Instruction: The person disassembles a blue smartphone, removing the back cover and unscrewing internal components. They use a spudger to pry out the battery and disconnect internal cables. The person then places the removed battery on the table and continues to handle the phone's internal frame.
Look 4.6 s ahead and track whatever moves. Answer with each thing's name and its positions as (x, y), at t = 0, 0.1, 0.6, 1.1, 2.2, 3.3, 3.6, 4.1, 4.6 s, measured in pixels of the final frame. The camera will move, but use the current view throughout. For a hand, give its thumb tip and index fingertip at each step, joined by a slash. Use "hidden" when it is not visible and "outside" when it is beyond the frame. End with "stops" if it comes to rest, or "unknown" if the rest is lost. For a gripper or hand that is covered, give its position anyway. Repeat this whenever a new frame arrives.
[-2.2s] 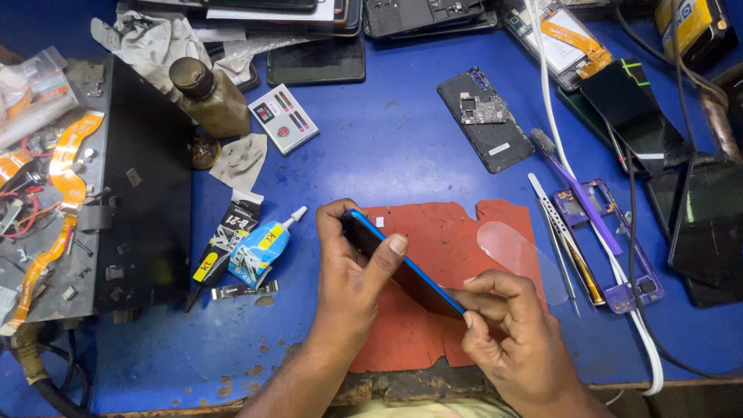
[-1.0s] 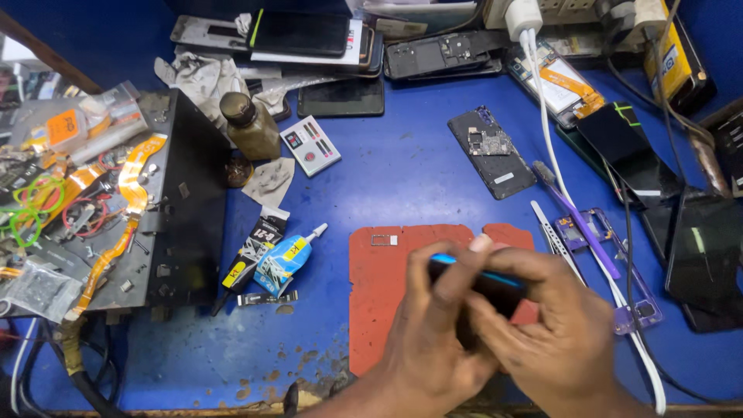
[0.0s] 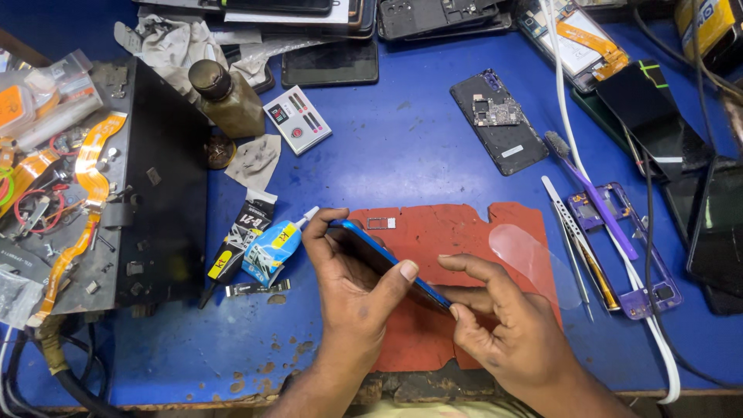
smartphone body: (383, 267) (383, 267) (381, 265) (403, 268) (437, 278) (513, 307) (508, 302) (501, 267) (423, 285)
blue phone back cover: (392, 260) (392, 260) (390, 259) (409, 258) (443, 267) (502, 286) (504, 288) (502, 240) (426, 277)
left hand: (409, 268)/(343, 212) (409, 266)/(343, 212) (411, 273)/(347, 219) (413, 286)/(376, 222) (480, 297)/(437, 252) (503, 329)/(550, 281) (505, 314)/(538, 275) (436, 260)/(384, 190) (393, 255)/(375, 243)
right hand: (455, 313)/(451, 260) (455, 312)/(451, 267) (442, 303)/(452, 274) (435, 291)/(452, 255) (463, 297)/(491, 272) (548, 314)/(581, 302) (544, 308)/(573, 296) (600, 251)/(644, 265) (500, 313)/(529, 327)

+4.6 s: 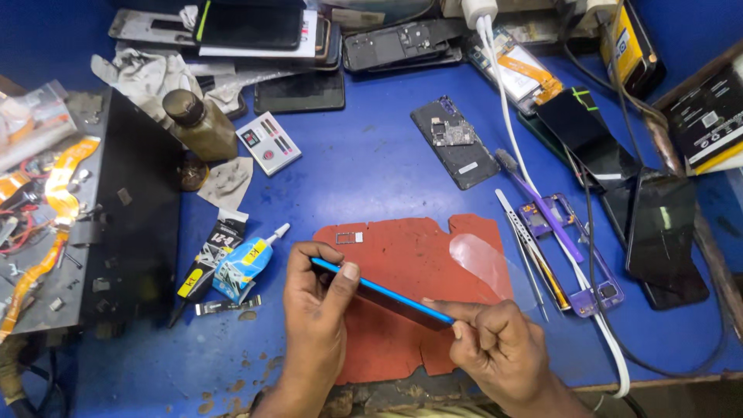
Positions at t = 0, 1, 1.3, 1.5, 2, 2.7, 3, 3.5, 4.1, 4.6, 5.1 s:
smartphone body: (383, 298) (411, 310) (414, 308) (415, 310) (409, 302) (410, 299) (421, 296) (439, 297) (467, 312) (489, 327) (470, 323)
blue phone back cover: (385, 290) (411, 298) (414, 298) (412, 299) (408, 294) (412, 291) (421, 284) (437, 273) (470, 298) (493, 318) (474, 313)
left hand: (353, 270)/(336, 259) (397, 290)/(392, 264) (404, 297)/(403, 259) (410, 303)/(411, 258) (406, 314)/(409, 237) (414, 330)/(412, 233) (416, 338)/(423, 233) (487, 297)/(388, 232) (472, 330)/(468, 260) (469, 337)/(497, 278) (480, 349)/(511, 288)
right hand: (458, 323)/(483, 334) (453, 327)/(484, 337) (443, 324)/(475, 333) (431, 320)/(464, 326) (423, 313)/(451, 316) (424, 302)/(464, 312) (428, 292)/(465, 302) (472, 281)/(515, 293) (512, 316)/(554, 334) (524, 341)/(580, 359) (512, 346)/(555, 346)

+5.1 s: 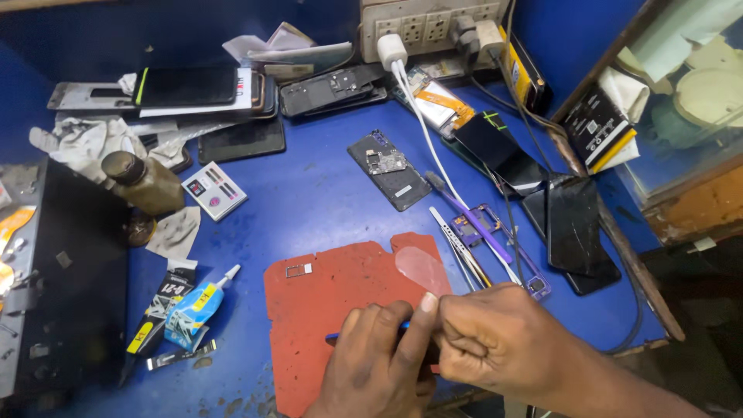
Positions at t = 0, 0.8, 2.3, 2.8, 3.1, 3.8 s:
smartphone body: (401, 337) (352, 323) (323, 330) (322, 337) (357, 350) (331, 346)
blue phone back cover: (403, 326) (354, 308) (326, 322) (323, 327) (356, 338) (330, 332)
left hand: (419, 362)/(428, 297) (308, 300)/(296, 275) (320, 321)/(263, 273) (275, 323)/(279, 277) (288, 328)/(337, 287) (291, 357)/(311, 326)
right hand: (439, 352)/(474, 346) (436, 335)/(463, 357) (394, 344)/(424, 340) (392, 348)/(428, 352) (369, 361)/(385, 331) (348, 350)/(349, 309)

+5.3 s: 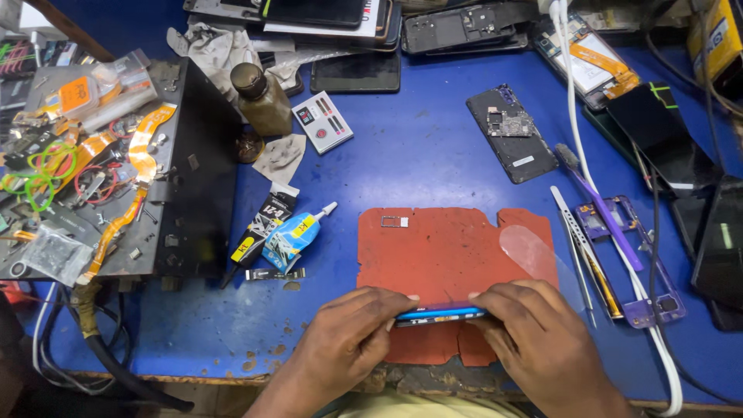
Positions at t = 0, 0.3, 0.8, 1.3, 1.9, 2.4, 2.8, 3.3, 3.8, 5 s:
smartphone body: (439, 318) (444, 307) (433, 325) (451, 318) (443, 303) (458, 310) (468, 308) (462, 303) (452, 299) (443, 296)
blue phone back cover: (439, 310) (444, 301) (433, 319) (454, 312) (497, 184) (480, 193) stops
gold screwdriver: (597, 275) (597, 275) (597, 275) (597, 275) (597, 275) (597, 275) (597, 275) (629, 289) (634, 297) (432, 322)
left hand: (384, 330)/(410, 299) (407, 346)/(400, 273) (396, 365)/(399, 285) (412, 369)/(384, 265) (402, 349)/(390, 264) (413, 348)/(411, 270) (422, 347)/(421, 266) (416, 345)/(408, 265) (404, 337)/(392, 260) (391, 331)/(388, 258)
right hand: (478, 326)/(481, 297) (472, 324)/(469, 310) (464, 362)/(459, 320) (490, 353)/(484, 292) (517, 213)/(510, 183) (671, 236)/(676, 224) (617, 309)/(630, 297) (623, 318)/(644, 293) (640, 342)/(654, 306) (441, 353)/(449, 316)

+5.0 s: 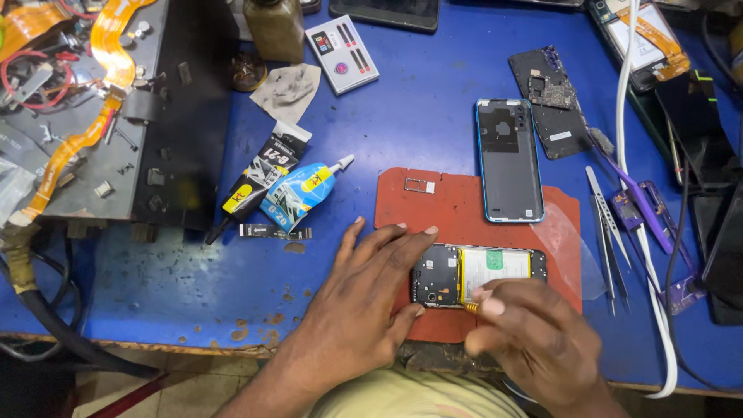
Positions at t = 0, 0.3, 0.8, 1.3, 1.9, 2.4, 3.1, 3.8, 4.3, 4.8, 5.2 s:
gold screwdriver: (471, 308) (459, 311) (461, 297) (479, 302) (474, 296) (480, 297) (477, 276) (467, 295) (472, 283) (477, 272) (481, 275)
left hand: (415, 312)/(428, 231) (414, 315)/(425, 232) (421, 269)/(447, 249) (438, 237)/(463, 229) (447, 266)/(456, 256) (447, 278)/(458, 266) (430, 216)/(439, 208) (425, 193)/(436, 194) (447, 248)/(453, 241) (446, 255)/(458, 252) (447, 264)/(454, 255)
right hand: (471, 339)/(496, 304) (493, 331)/(473, 332) (493, 317)/(474, 310) (509, 320)/(501, 305) (504, 312)/(501, 297) (504, 309)/(505, 286) (506, 284)/(511, 262) (484, 300)/(470, 297) (504, 297)/(486, 277) (495, 286)/(483, 257) (507, 289)/(498, 257)

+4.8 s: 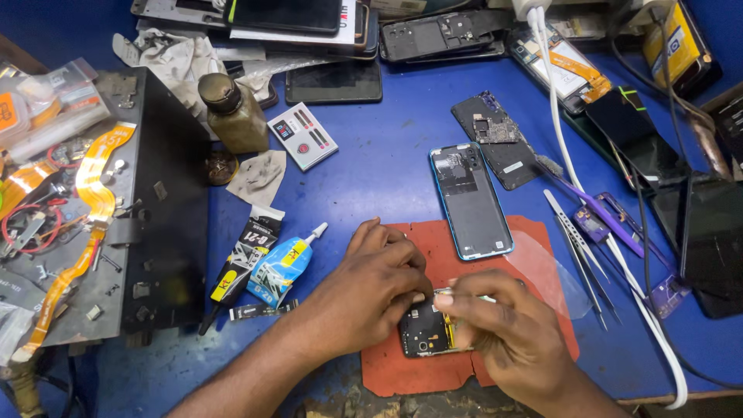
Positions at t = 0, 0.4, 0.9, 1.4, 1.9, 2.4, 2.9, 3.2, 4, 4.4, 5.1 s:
gold screwdriver: (447, 313) (450, 316) (460, 302) (455, 299) (436, 324) (441, 311) (446, 300) (427, 295) (450, 287) (449, 273) (430, 287)
left hand: (413, 303)/(423, 298) (415, 312)/(420, 302) (409, 302)/(407, 292) (410, 274)/(398, 276) (416, 265)/(404, 263) (412, 285)/(412, 276) (416, 294)/(413, 284) (413, 292)/(406, 286) (424, 315)/(420, 296) (403, 281)/(398, 270) (395, 274)/(402, 269)
right hand: (467, 323)/(442, 301) (477, 325)/(453, 300) (477, 300)/(468, 274) (481, 308)/(452, 277) (441, 327)/(430, 330) (434, 315)/(426, 303) (456, 312)/(439, 300) (452, 304)/(427, 297) (456, 285)/(452, 261) (457, 272)/(439, 247) (464, 294)/(430, 286)

